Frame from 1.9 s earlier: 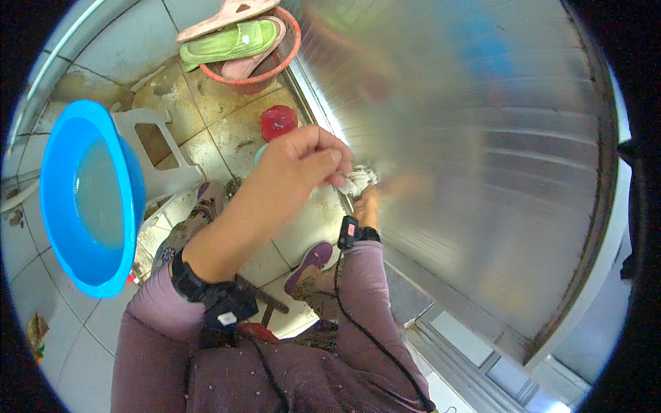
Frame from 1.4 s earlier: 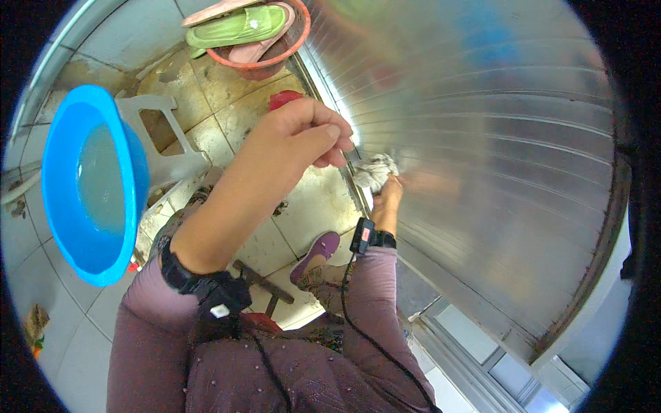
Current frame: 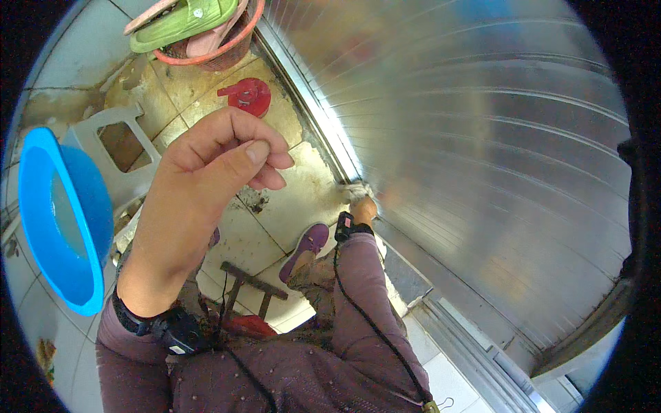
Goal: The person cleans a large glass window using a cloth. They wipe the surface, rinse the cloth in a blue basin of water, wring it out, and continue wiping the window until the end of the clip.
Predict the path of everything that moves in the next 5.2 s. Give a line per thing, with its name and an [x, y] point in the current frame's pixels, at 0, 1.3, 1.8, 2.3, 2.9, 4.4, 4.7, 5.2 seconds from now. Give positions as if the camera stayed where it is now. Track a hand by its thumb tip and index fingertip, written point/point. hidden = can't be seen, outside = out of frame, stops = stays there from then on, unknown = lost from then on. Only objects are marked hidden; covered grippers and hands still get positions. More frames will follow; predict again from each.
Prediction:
off-white cleaning cloth: [357, 192] [364, 206] [359, 195] [340, 131] [508, 213] [526, 300] [432, 236] hidden
left hand: [259, 144]/[278, 149] [272, 164]/[286, 171] [254, 152]/[267, 158] [263, 146]/[282, 150] [264, 132]/[284, 127] [327, 155]/[339, 143] [405, 290]/[454, 221] unknown
right hand: [351, 204]/[359, 199] [354, 213]/[367, 214] [352, 212]/[362, 207] [356, 142]/[351, 136] [515, 231]/[513, 214] [533, 306]/[537, 292] [472, 247]/[453, 215] [435, 226]/[431, 196]

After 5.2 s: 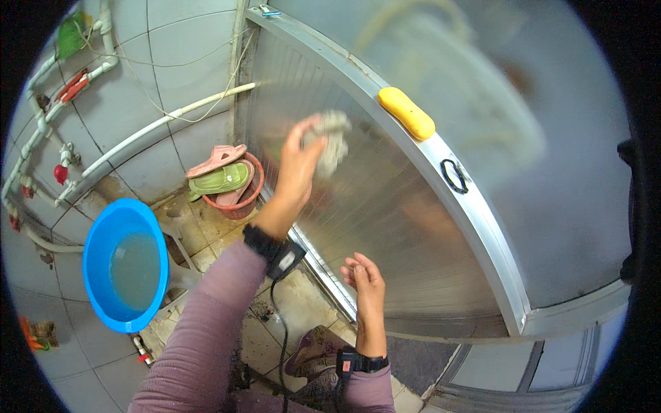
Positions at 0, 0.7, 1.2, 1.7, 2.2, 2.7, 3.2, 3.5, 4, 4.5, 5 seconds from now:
off-white cleaning cloth: [329, 141] [350, 121] [349, 130] [351, 177] [341, 193] [332, 222] [385, 206] [347, 248] [384, 250] [414, 270] [323, 150]
left hand: [327, 143]/[323, 124] [341, 112]/[337, 103] [342, 118]/[336, 113] [356, 161]/[347, 154] [336, 186]/[330, 183] [331, 212]/[327, 206] [381, 207]/[377, 196] [351, 241]/[344, 233] [381, 248]/[376, 238] [412, 271]/[411, 261] [322, 145]/[320, 137]
right hand: [359, 265]/[355, 255] [355, 280]/[350, 272] [355, 279]/[350, 271] [362, 284]/[360, 276] [368, 295]/[367, 286] [364, 291]/[366, 283] [366, 301]/[368, 292] [359, 300]/[362, 292] [360, 306]/[359, 306] [366, 304]/[364, 307] [361, 305]/[360, 299]

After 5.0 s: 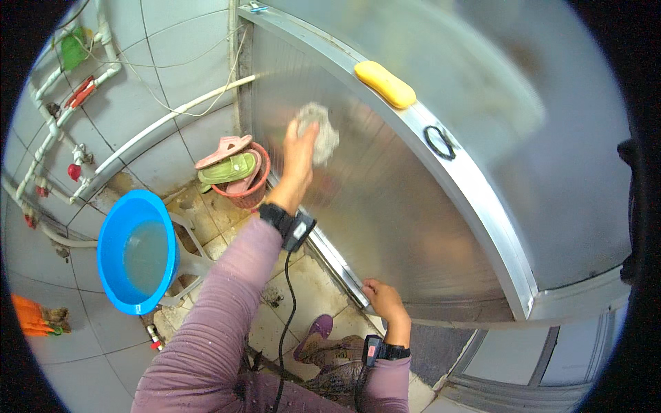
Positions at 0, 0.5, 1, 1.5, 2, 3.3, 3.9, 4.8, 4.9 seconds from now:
off-white cleaning cloth: [319, 132] [325, 139] [316, 94] [293, 70] [287, 43] [320, 90] [338, 114] [275, 135] [287, 155]
left hand: [318, 127]/[316, 120] [327, 127]/[319, 120] [315, 82]/[306, 76] [291, 53]/[286, 53] [274, 31]/[272, 27] [320, 65]/[318, 57] [332, 111]/[324, 97] [278, 134]/[278, 137] [289, 156]/[290, 158]
right hand: [365, 287]/[365, 282] [352, 288]/[354, 280] [349, 287]/[351, 280] [349, 293]/[351, 284] [349, 296]/[352, 287] [338, 291]/[341, 279] [342, 294]/[345, 282] [340, 298]/[341, 284] [339, 298]/[339, 285]

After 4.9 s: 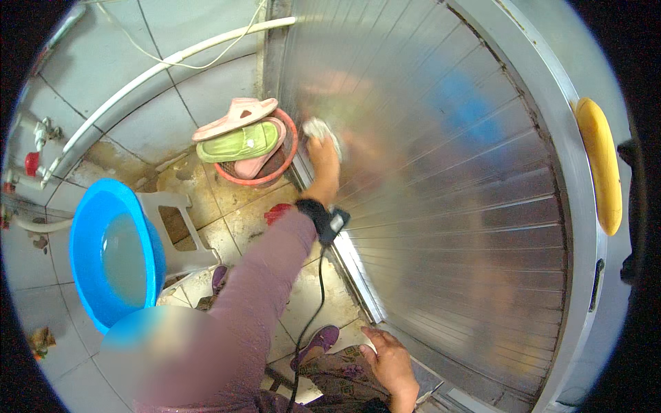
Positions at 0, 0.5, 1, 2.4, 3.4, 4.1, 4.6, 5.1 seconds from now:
off-white cleaning cloth: [321, 134] [313, 139] [368, 282] [357, 221] [461, 182] [390, 197] [418, 243] [417, 283]
left hand: [325, 137]/[325, 137] [319, 146]/[319, 139] [366, 268]/[369, 266] [356, 212]/[354, 209] [466, 158]/[459, 145] [393, 187]/[387, 179] [426, 231]/[424, 217] [423, 270]/[426, 261]
right hand: [363, 347]/[366, 330] [363, 352]/[366, 334] [382, 352]/[386, 334] [374, 362]/[377, 344] [360, 335]/[366, 318] [373, 346]/[379, 331] [364, 336]/[367, 326] [384, 335]/[381, 327]

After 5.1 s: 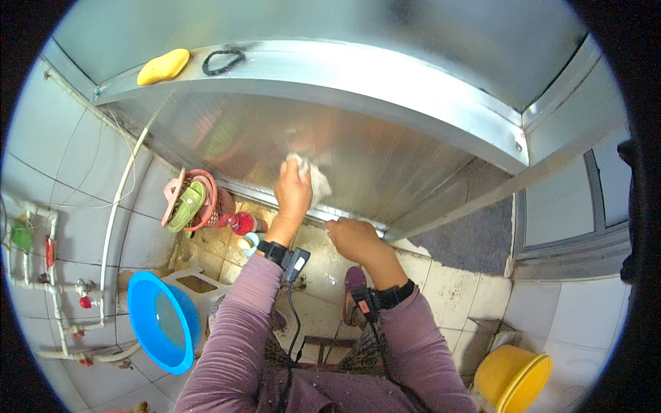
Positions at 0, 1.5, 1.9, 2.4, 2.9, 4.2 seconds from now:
off-white cleaning cloth: [312, 179] [348, 174] [347, 166] [337, 219] [390, 218] [414, 170]
left hand: [306, 168]/[298, 162] [341, 171]/[336, 166] [341, 165]/[336, 158] [334, 204]/[339, 201] [285, 235]/[290, 227] [291, 275]/[293, 258]
right hand: [335, 234]/[333, 231] [373, 225]/[370, 225] [372, 223]/[370, 224] [342, 220]/[349, 196] [392, 212]/[414, 201] [424, 163]/[438, 167]

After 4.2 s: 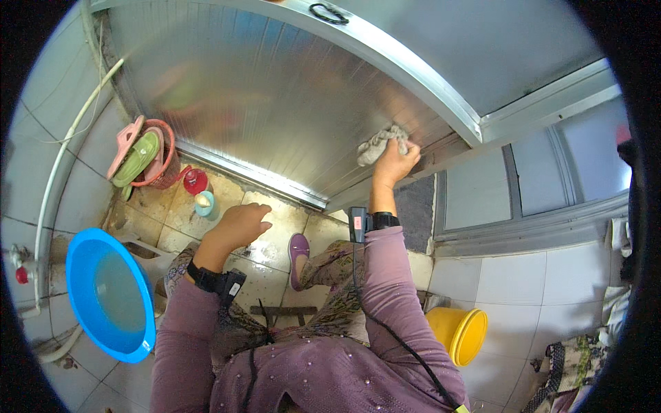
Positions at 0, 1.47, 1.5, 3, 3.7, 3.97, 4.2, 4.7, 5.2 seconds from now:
off-white cleaning cloth: [382, 145] [325, 161] [322, 165] [310, 202] [331, 117] [335, 103] [289, 141] [280, 145] [342, 46]
left hand: [267, 226]/[267, 211] [261, 237]/[260, 220] [260, 237]/[259, 221] [258, 236]/[255, 225] [256, 235]/[250, 225] [263, 236]/[257, 225] [260, 236]/[254, 226] [260, 225]/[255, 217] [259, 226]/[253, 215]
right hand: [392, 140]/[401, 145] [331, 157]/[341, 158] [326, 161]/[337, 163] [320, 198]/[316, 197] [347, 119]/[332, 114] [341, 107]/[333, 101] [295, 136]/[290, 132] [287, 149]/[281, 146] [339, 56]/[328, 50]

